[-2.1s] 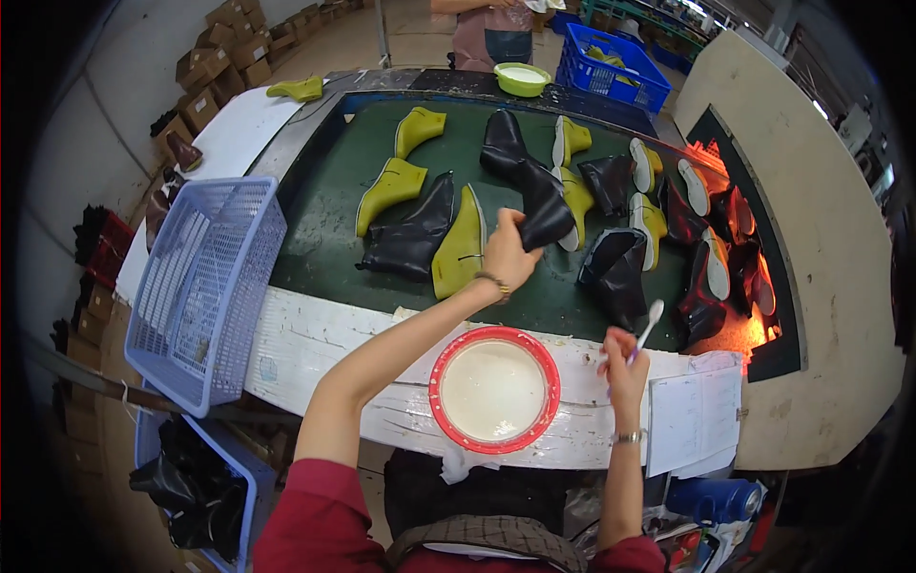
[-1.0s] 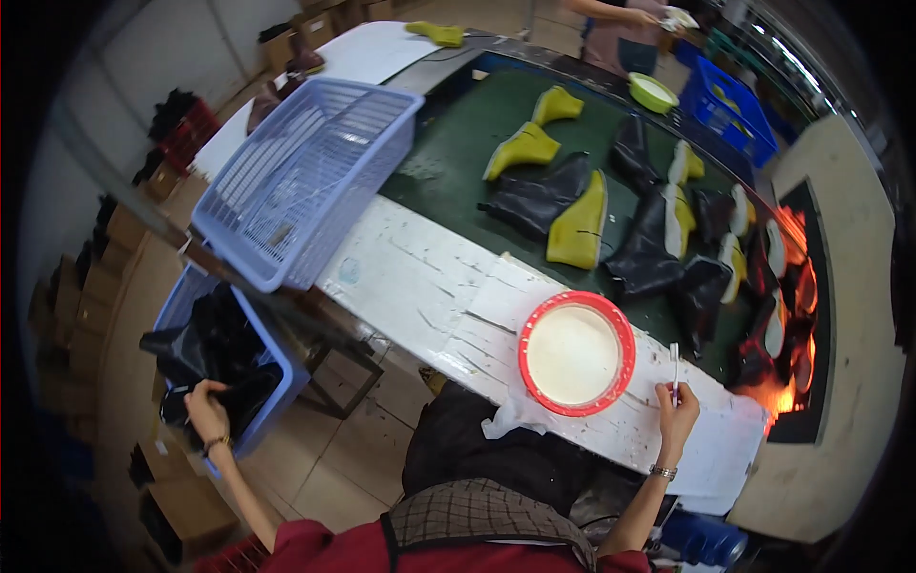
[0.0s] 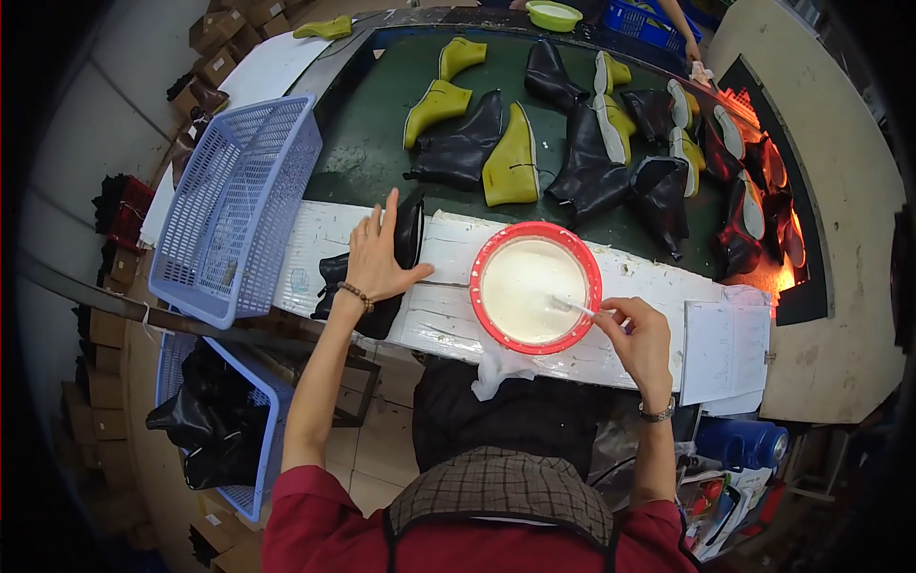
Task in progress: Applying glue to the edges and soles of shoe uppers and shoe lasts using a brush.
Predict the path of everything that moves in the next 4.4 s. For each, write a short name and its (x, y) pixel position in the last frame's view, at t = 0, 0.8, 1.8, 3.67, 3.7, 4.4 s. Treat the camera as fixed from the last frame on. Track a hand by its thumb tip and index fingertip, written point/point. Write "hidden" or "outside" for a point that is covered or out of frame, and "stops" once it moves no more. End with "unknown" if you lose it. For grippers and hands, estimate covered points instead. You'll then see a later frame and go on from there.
white glue toothbrush: (581, 308) (549, 281) (585, 285) (554, 274) (549, 270) (506, 262)
black leather boot upper: (384, 269) (444, 327) (418, 254) (395, 272) (398, 274) (442, 314)
left hand: (422, 260)/(407, 199) (450, 298)/(450, 296) (397, 318)/(393, 247) (335, 323)/(353, 284) (335, 329)/(357, 289) (362, 335)/(390, 289)
right hand: (603, 315)/(609, 306) (567, 287)/(570, 274) (603, 301)/(605, 294) (573, 287)/(576, 278) (567, 283)/(570, 272) (539, 267)/(537, 254)

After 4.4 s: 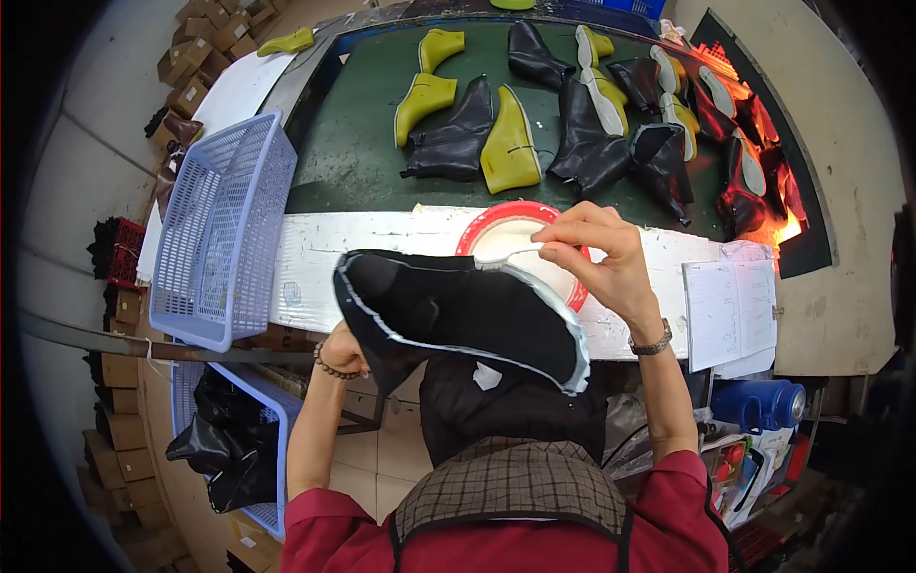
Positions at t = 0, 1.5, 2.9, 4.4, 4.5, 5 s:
white glue toothbrush: (515, 252) (612, 232) (605, 227) (514, 266) (506, 256) (500, 288)
black leather boot upper: (455, 315) (346, 161) (372, 147) stops
black leather boot upper: hidden hidden (253, 357) (404, 344) (415, 346) (393, 272)
left hand: (374, 348)/(395, 296) (340, 200)/(337, 186) (245, 400)/(231, 384) (409, 308)/(411, 284) (422, 314)/(422, 292) (370, 239)/(373, 232)
right hand: (550, 252)/(547, 240) (610, 251)/(606, 250) (609, 249)/(607, 252) (545, 265)/(545, 250) (536, 261)/(536, 245) (518, 297)/(519, 281)

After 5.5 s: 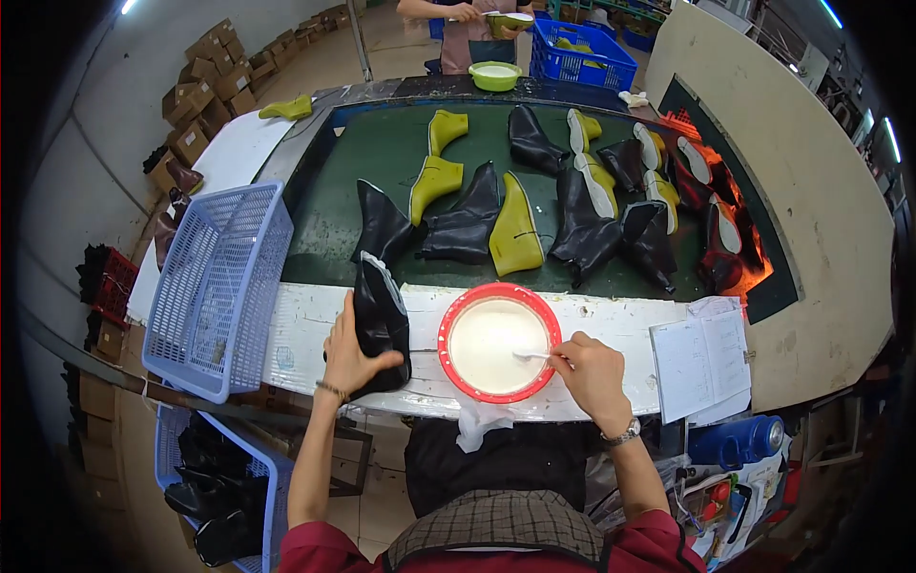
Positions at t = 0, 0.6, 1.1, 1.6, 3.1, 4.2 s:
white glue toothbrush: (541, 357) (549, 352) (513, 327) (511, 338) (511, 331) (456, 339)
black leather boot upper: (379, 322) (379, 306) (433, 311) (423, 298) (390, 362) (467, 404)
left hand: (398, 361)/(344, 292) (355, 372)/(345, 317) (412, 389)/(377, 332) (414, 381)/(362, 325) (340, 376)/(338, 355) (408, 421)/(419, 408)
right hand: (551, 359)/(558, 352) (562, 362)/(565, 355) (529, 336)/(529, 328) (526, 343)/(529, 329) (530, 338)/(532, 325) (486, 332)/(482, 319)

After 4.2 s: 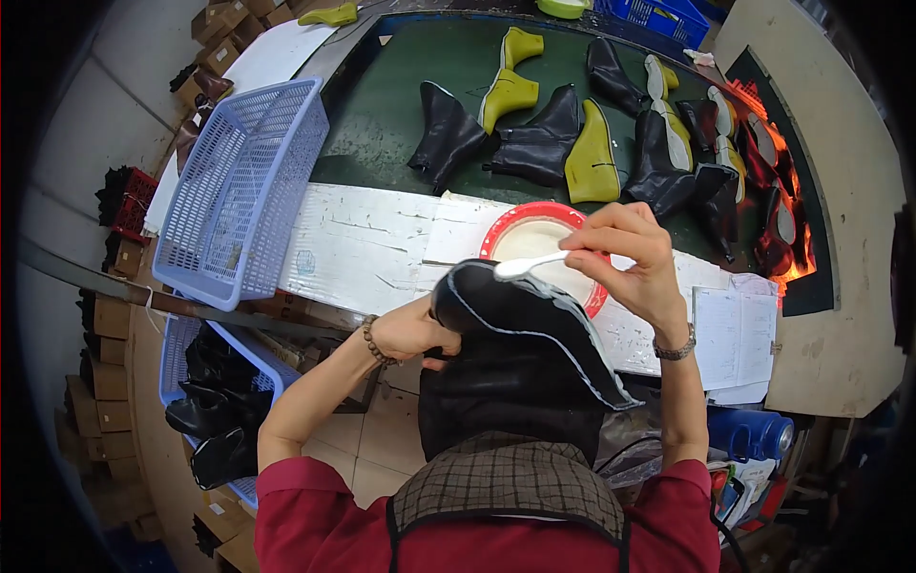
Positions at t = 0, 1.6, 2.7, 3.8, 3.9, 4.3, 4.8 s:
white glue toothbrush: (538, 261) (644, 244) (644, 232) (590, 304) (598, 297) (557, 255) (544, 273)
black leather boot upper: (518, 337) (492, 65) (478, 63) stops
black leather boot upper: hidden hidden (181, 390) (384, 228) (399, 235) (448, 324) (440, 251)
left hand: (458, 349)/(473, 336) (494, 63)/(477, 53) (163, 426)/(147, 406) (384, 214)/(353, 175) (403, 222)/(398, 203) (453, 300)/(454, 286) (426, 225)/(424, 217)
right hand: (574, 259)/(573, 243) (642, 259)/(635, 268) (640, 247)/(634, 253) (605, 314)/(609, 301) (613, 316)/(615, 304) (579, 264)/(582, 246) (562, 285)/(570, 268)

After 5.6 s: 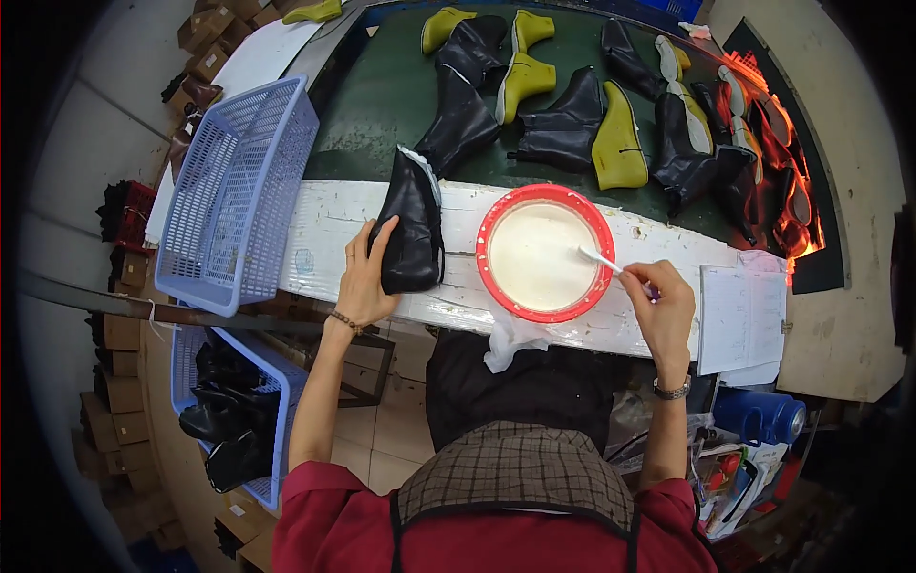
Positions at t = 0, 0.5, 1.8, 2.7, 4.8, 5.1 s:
white glue toothbrush: (610, 265) (539, 256) (579, 246) (565, 244) (628, 228) (625, 230)
black leather boot upper: (411, 226) (454, 205) (445, 209) (458, 278) (396, 73) (396, 73)
left hand: (396, 284)/(393, 218) (413, 286)/(430, 228) (389, 237)/(394, 195) (381, 299)/(395, 271) (428, 100)/(408, 65) (465, 57)/(442, 55)
right hand: (627, 275)/(632, 275) (558, 270)/(565, 258) (600, 253)/(603, 249) (595, 250)/(600, 236) (625, 245)/(622, 245) (623, 250)/(624, 249)

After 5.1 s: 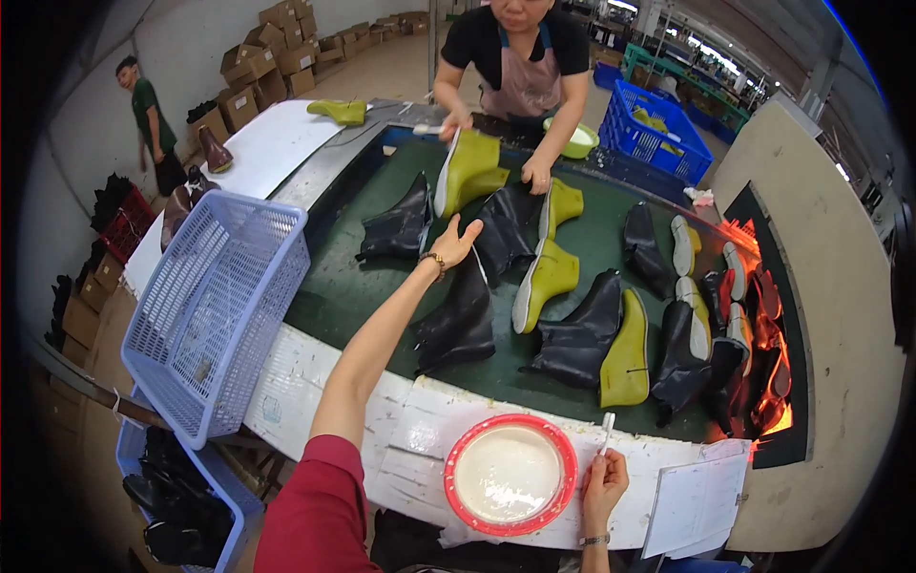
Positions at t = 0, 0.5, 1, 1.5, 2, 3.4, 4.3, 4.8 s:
white glue toothbrush: (604, 437) (622, 429) (617, 415) (616, 414) (618, 411) (550, 491) (527, 492) (534, 480)
black leather boot upper: hidden (162, 456) (182, 449) (183, 476) (201, 476) stops
black leather boot upper: hidden hidden (158, 459) (158, 459) (166, 449) (360, 434) (420, 523) (405, 452)
left hand: (479, 226)/(454, 211) (400, 344)/(407, 332) (188, 452)/(169, 444) (186, 487)/(184, 480) (186, 433)/(164, 447) (389, 440)/(349, 371) (412, 494)/(416, 488) (402, 423)/(399, 399)
right hand: (599, 456)/(599, 455) (617, 444)/(613, 440) (613, 432)/(610, 428) (609, 430)/(608, 426) (613, 430)/(613, 423) (569, 496)/(572, 489) (541, 503)/(550, 491) (548, 497)/(554, 485)

